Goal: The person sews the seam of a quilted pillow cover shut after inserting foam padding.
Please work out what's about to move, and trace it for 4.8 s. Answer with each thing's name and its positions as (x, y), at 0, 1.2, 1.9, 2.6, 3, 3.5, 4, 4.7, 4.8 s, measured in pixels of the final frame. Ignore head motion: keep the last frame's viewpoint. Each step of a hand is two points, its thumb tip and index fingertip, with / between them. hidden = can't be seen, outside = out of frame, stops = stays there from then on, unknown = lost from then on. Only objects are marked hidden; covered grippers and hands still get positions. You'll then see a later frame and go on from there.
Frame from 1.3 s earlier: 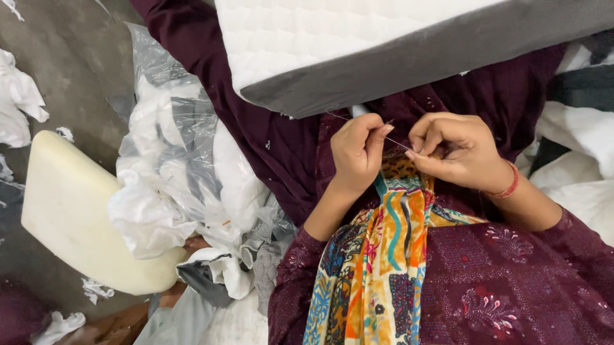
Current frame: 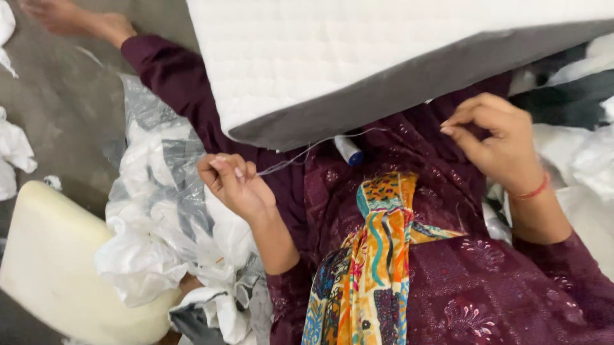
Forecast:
white and grey quilted wedge pillow: (384, 53) (384, 53) (371, 31) (343, 48) (347, 57) (350, 57) stops
sewing needle with white thread: (288, 161) (447, 128) hidden hidden (389, 107) stops
left hand: (216, 162)/(220, 162) (334, 162)/(331, 166) (273, 139)/(207, 137) (226, 119)/(194, 101) (365, 114)/(362, 99) stops
right hand: (446, 129)/(453, 125) outside/(607, 66) outside/(593, 10) (499, 74)/(493, 77) (408, 114)/(398, 103) (398, 118)/(398, 110) (400, 117)/(399, 108) (403, 108)/(400, 104) (403, 107)/(400, 103)

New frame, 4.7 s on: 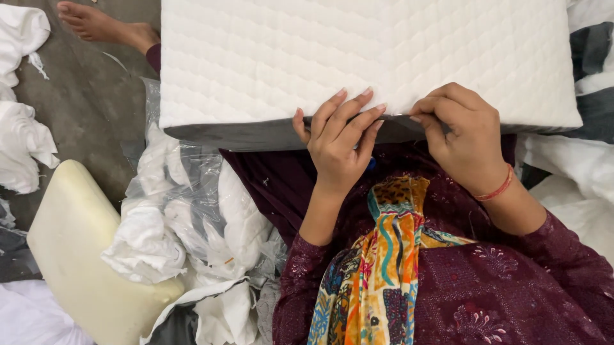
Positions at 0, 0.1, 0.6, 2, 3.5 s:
sewing needle with white thread: (406, 115) (406, 115) (410, 115) (405, 115) (383, 115)
left hand: (380, 116)/(382, 108) (380, 116)/(382, 108) (380, 116)/(383, 107) (380, 117)/(383, 109) (371, 118)/(360, 98)
right hand: (422, 114)/(418, 110) (422, 113)/(418, 109) (426, 114)/(424, 110) (420, 113)/(420, 111) (390, 121)/(392, 109)

